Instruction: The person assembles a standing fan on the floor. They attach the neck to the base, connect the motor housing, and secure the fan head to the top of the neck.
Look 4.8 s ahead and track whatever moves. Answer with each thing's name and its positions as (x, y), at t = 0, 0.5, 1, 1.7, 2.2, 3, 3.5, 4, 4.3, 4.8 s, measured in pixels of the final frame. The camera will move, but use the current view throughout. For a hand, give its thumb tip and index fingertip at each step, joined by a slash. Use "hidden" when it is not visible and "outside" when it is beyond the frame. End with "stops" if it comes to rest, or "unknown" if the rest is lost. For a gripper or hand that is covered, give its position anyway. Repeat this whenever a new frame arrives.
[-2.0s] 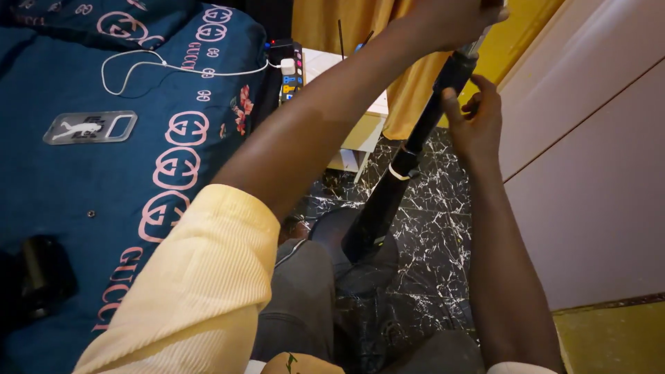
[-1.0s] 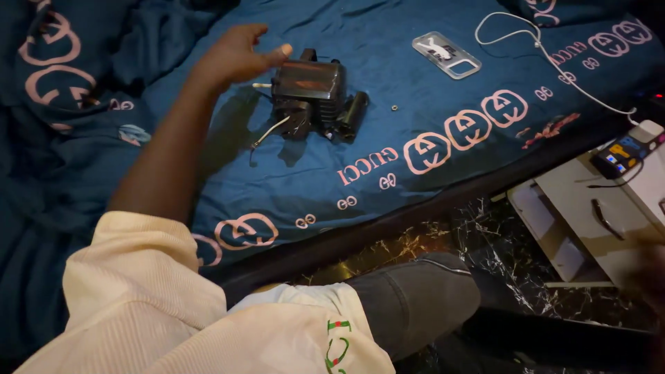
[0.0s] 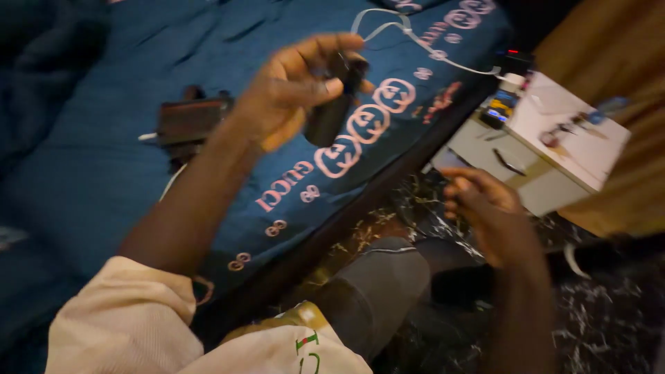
black cylindrical fan neck piece: (335, 101) (641, 216) outside outside outside outside outside outside outside outside
left hand: (339, 90)/(358, 46) (634, 212)/outside outside outside outside outside outside outside outside outside
right hand: (461, 185)/(445, 173) (561, 243)/(575, 217) outside outside outside outside outside outside outside outside

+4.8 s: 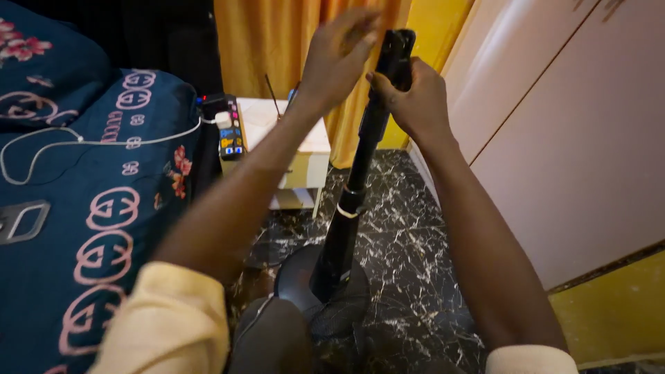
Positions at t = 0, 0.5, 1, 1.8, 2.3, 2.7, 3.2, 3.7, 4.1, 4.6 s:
black cylindrical fan neck piece: (392, 64) (405, 56) (397, 68) (407, 70) (405, 56) (495, 57) (450, 78) (438, 95) (428, 113) (438, 74)
left hand: (372, 34)/(378, 8) (386, 29)/(382, 36) (378, 42)/(396, 36) (397, 64)/(378, 79) outside (382, 37)/(389, 21) (399, 47)/(401, 43) (414, 65)/(424, 51) (408, 70)/(419, 46) (398, 70)/(396, 60)
right hand: (372, 76)/(395, 76) (384, 63)/(403, 55) (375, 68)/(392, 68) (392, 82)/(399, 54) (388, 66)/(401, 41) (478, 57)/(478, 63) (434, 75)/(441, 80) (474, 95)/(429, 85) (460, 114)/(423, 101) (433, 64)/(430, 84)

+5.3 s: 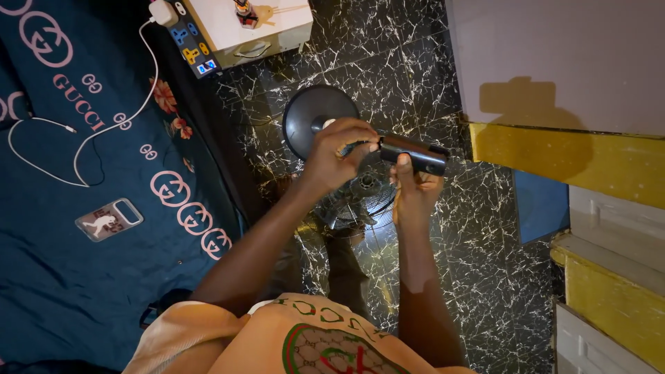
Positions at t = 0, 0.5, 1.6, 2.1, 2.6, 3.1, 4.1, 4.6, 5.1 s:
black cylindrical fan neck piece: (414, 155) (395, 154) (399, 142) (408, 140) (441, 143) (434, 169) (422, 156) (430, 158) (428, 164)
left hand: (372, 150)/(376, 136) (365, 149)/(369, 130) (383, 154)/(388, 119) (385, 154)/(385, 112) (386, 151)/(391, 141) (401, 152)/(403, 140) (396, 159)/(395, 151) stops
right hand: (401, 157)/(406, 151) (373, 153)/(402, 138) (392, 165)/(397, 114) (385, 154)/(414, 123) (429, 151)/(439, 136) (427, 170)/(433, 164) (452, 147)/(418, 154) (444, 156)/(420, 156) (428, 159)/(417, 155)

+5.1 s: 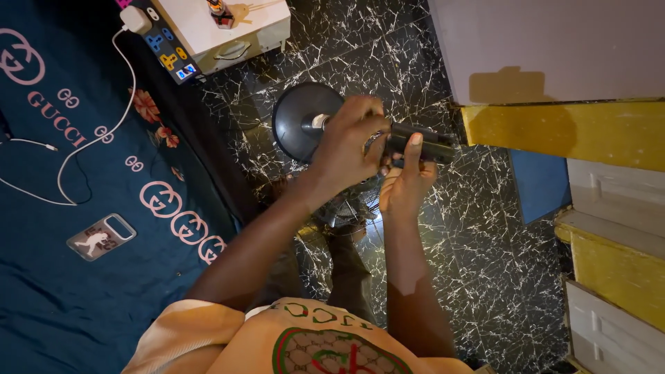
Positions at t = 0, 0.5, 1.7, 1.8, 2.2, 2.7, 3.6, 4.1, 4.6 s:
black cylindrical fan neck piece: (420, 144) (406, 142) (395, 146) (394, 147) (401, 144) (413, 144) (407, 146) (456, 185) (460, 90)
left hand: (382, 140)/(385, 129) (372, 138)/(380, 129) (358, 133)/(360, 123) (360, 134)/(363, 124) (367, 136)/(374, 118) (380, 137)/(385, 127) (395, 125)/(399, 105) (372, 113)/(372, 99) (368, 110)/(365, 102)
right hand: (419, 139)/(408, 137) (393, 145)/(405, 134) (371, 150)/(402, 127) (370, 150)/(403, 126) (378, 149)/(408, 127) (432, 142)/(410, 144) (439, 138)/(407, 149) (464, 177)/(452, 184) (437, 94)/(439, 87)

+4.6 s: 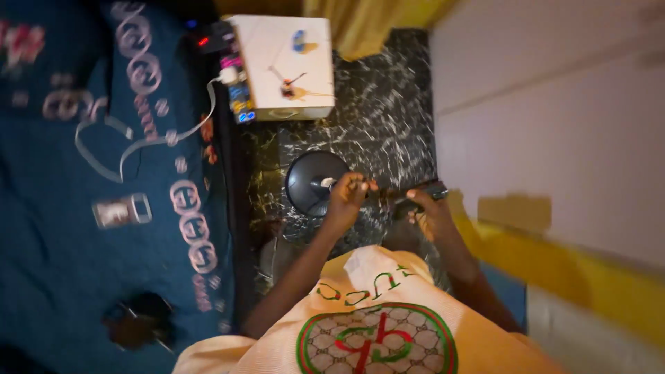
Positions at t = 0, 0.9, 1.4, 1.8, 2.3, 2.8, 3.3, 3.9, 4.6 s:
black cylindrical fan neck piece: (426, 194) (378, 185) (377, 180) (374, 180) (373, 180) (372, 188) (373, 190) (374, 190) (373, 204)
left hand: (367, 185)/(367, 179) (364, 200)/(359, 196) (367, 203)/(363, 198) (364, 200)/(359, 199) (357, 203)/(344, 195) (359, 205)/(355, 190) (362, 204)/(357, 192) (359, 203)/(355, 187) (365, 196)/(358, 192)
right hand: (412, 191)/(414, 188) (390, 158)/(379, 187) (385, 157)/(386, 185) (381, 156)/(382, 184) (376, 168)/(373, 185) (360, 187)/(370, 195) (364, 191)/(373, 196) (363, 196)/(371, 195) (359, 222)/(370, 199)

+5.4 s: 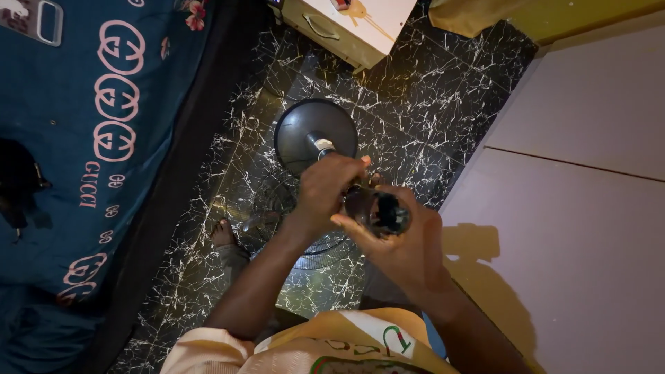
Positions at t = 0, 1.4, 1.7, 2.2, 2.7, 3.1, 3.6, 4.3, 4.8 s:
black cylindrical fan neck piece: (378, 209) (380, 211) (378, 219) (372, 220) (379, 217) (391, 209) (362, 202) (373, 207) (467, 223)
left hand: (375, 189)/(367, 165) (380, 201)/(370, 167) (369, 197)/(361, 165) (364, 199)/(363, 181) (369, 214)/(357, 162) (362, 206)/(357, 169) (338, 206)/(333, 169) (361, 213)/(346, 172) (360, 207)/(367, 195)
right hand: (340, 227)/(373, 194) (339, 230)/(375, 205) (339, 240)/(378, 205) (340, 232)/(377, 203) (340, 231)/(378, 200) (354, 224)/(384, 187) (332, 209)/(360, 185) (353, 225)/(377, 188) (450, 234)/(445, 222)

